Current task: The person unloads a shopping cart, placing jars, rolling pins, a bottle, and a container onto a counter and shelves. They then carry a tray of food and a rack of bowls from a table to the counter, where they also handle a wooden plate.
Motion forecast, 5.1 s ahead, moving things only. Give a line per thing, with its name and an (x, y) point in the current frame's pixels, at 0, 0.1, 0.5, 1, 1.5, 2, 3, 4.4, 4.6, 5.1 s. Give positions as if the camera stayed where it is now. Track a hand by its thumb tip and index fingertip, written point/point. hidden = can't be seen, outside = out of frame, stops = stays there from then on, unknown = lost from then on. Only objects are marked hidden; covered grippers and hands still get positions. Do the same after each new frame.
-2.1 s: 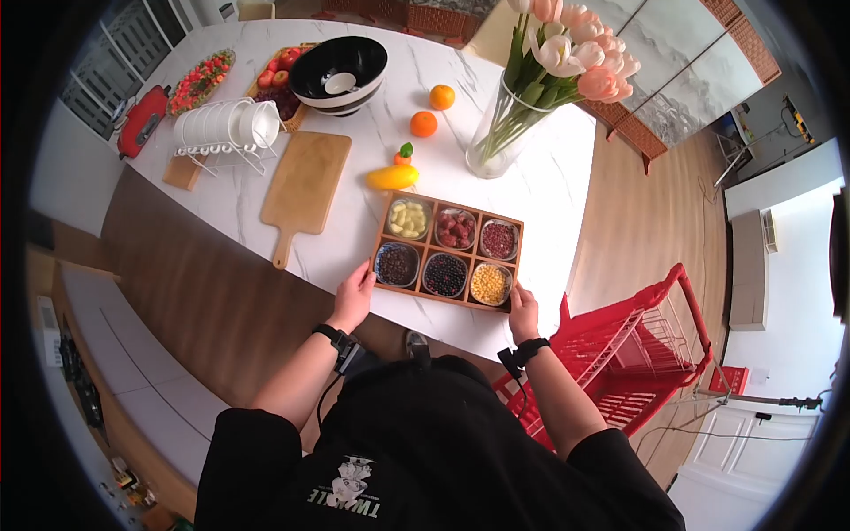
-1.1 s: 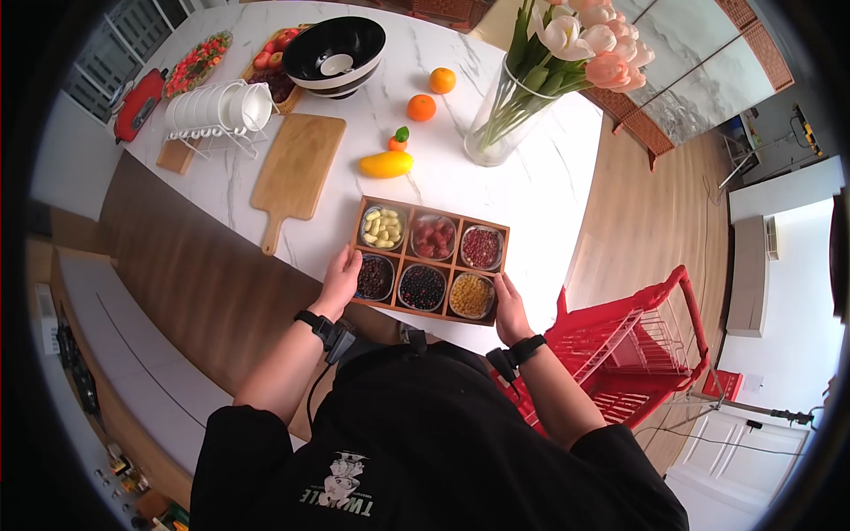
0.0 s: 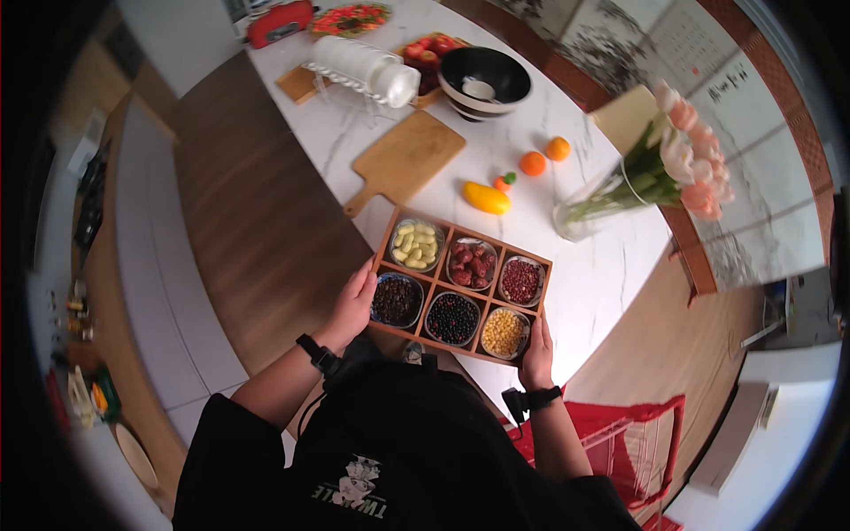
wooden six-compartment food tray: (461, 288) (440, 290) (290, 338) (177, 397) (151, 406) (141, 384) (133, 376) (123, 355) stops
left hand: (371, 275)/(370, 259) (343, 289)/(347, 270) (220, 390)/(223, 369) (167, 454)/(167, 441) (155, 457)/(158, 451) (147, 430)/(151, 427) (153, 415)/(148, 417) (140, 395)/(131, 394) (146, 399)/(135, 396) (153, 401)/(148, 403)
right hand: (538, 320)/(533, 303) (525, 312)/(520, 294) (385, 306)/(376, 286) (192, 340)/(195, 332) (144, 361)/(149, 359) (129, 341)/(136, 339) (127, 331)/(129, 327) (121, 310)/(123, 305) (127, 319)/(126, 310) (271, 373)/(274, 365)

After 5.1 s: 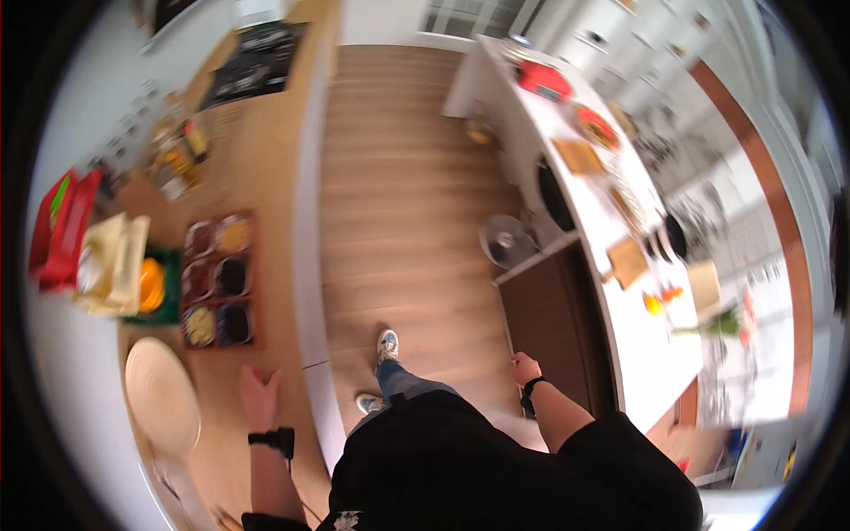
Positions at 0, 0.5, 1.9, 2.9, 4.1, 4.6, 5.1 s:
left hand: (278, 376)/(258, 375) (389, 390)/(374, 395) (570, 177)/(561, 178) (610, 154)/(608, 164) (603, 155)/(600, 161) stops
right hand: (512, 366)/(510, 360) (557, 408)/(558, 406) (609, 282)/(613, 295) (656, 232)/(656, 236) (654, 224)/(641, 223) (654, 228)/(646, 229) (661, 218)/(653, 220)

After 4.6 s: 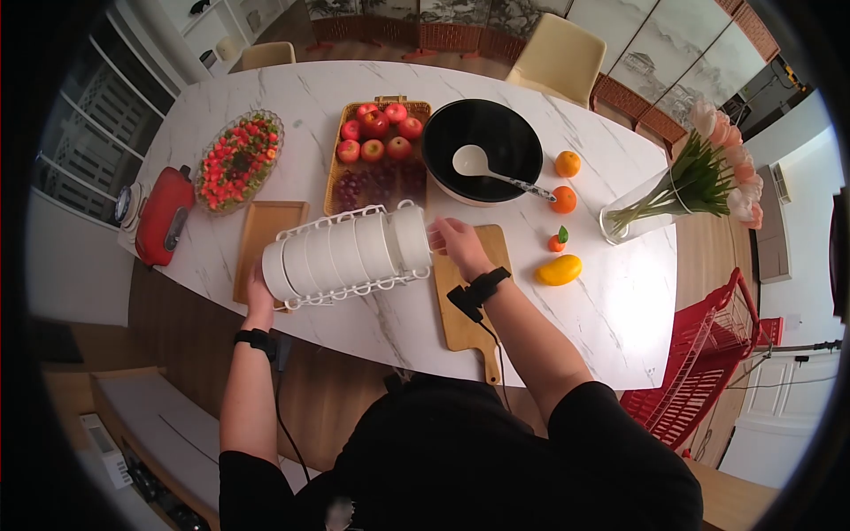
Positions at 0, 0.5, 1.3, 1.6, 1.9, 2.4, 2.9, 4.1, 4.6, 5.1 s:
white wire rack of bowls: (347, 255) (344, 256) (350, 264) (345, 282) (328, 340) (330, 462) outside outside outside outside
left hand: (261, 259)/(268, 250) (258, 258)/(269, 253) (258, 283)/(275, 282) (249, 321)/(269, 322) (249, 400)/(266, 396) (311, 530)/(319, 520) outside outside outside outside
right hand: (437, 217)/(429, 233) (424, 213)/(416, 234) (414, 203)/(405, 220) (408, 211)/(399, 224) (371, 246)/(371, 263) (293, 394)/(308, 402) outside outside outside outside

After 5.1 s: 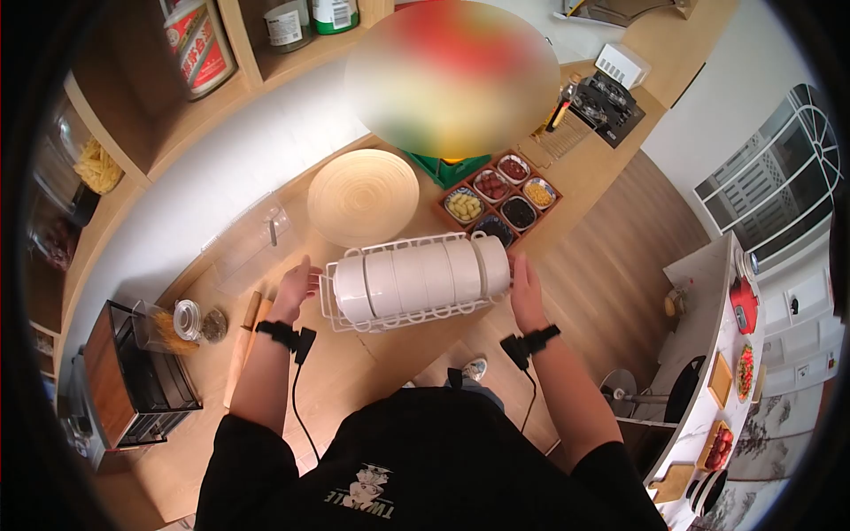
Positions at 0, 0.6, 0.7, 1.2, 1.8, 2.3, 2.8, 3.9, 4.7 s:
white wire rack of bowls: (418, 280) (417, 281) (418, 281) (418, 282) (419, 281) (421, 282) (422, 279) (420, 278) (399, 271)
round wooden plate: (363, 198) (363, 198) (363, 198) (363, 198) (366, 195) (358, 188) (257, 282) (296, 384) (295, 382)
left hand: (307, 255)/(322, 272) (337, 232)/(344, 231) (334, 238)/(341, 239) (319, 295)/(329, 287) (343, 227)/(342, 221) (314, 218)/(316, 209) (215, 338)/(212, 315) (242, 367)/(238, 368) (305, 290)/(307, 299)
right hand: (516, 258)/(503, 259) (472, 322)/(507, 273) (473, 323)/(508, 275) (482, 317)/(513, 271) (482, 317)/(514, 269) (486, 317)/(514, 270) (489, 315)/(513, 266) (504, 282)/(505, 268) (463, 255)/(477, 253)

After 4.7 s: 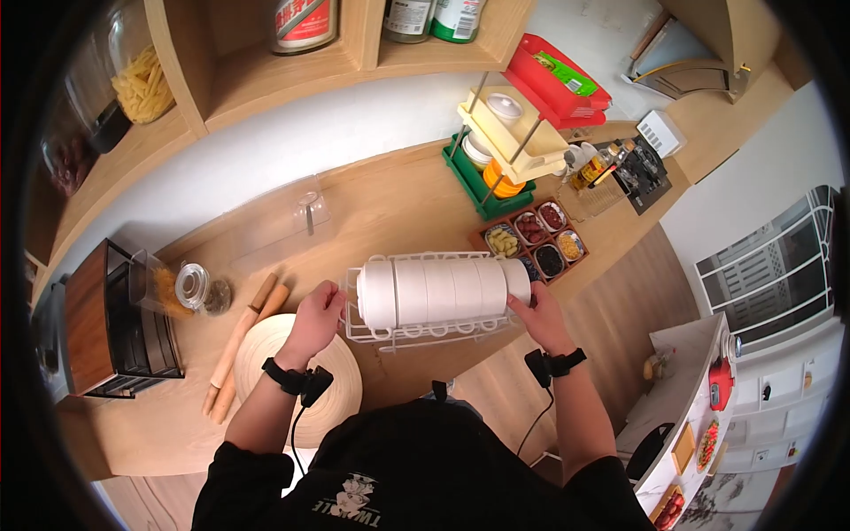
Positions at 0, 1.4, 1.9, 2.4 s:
white wire rack of bowls: (440, 295) (404, 237) stops
clear plastic container: (282, 226) (282, 226) (264, 224) (258, 227)
left hand: (342, 293)/(341, 302) (253, 237)/(259, 256) (251, 249)/(262, 253) (317, 280)/(316, 269)
right hand: (508, 296)/(518, 295) (460, 256)/(483, 243) (454, 293)/(476, 267) (471, 253)/(501, 231)

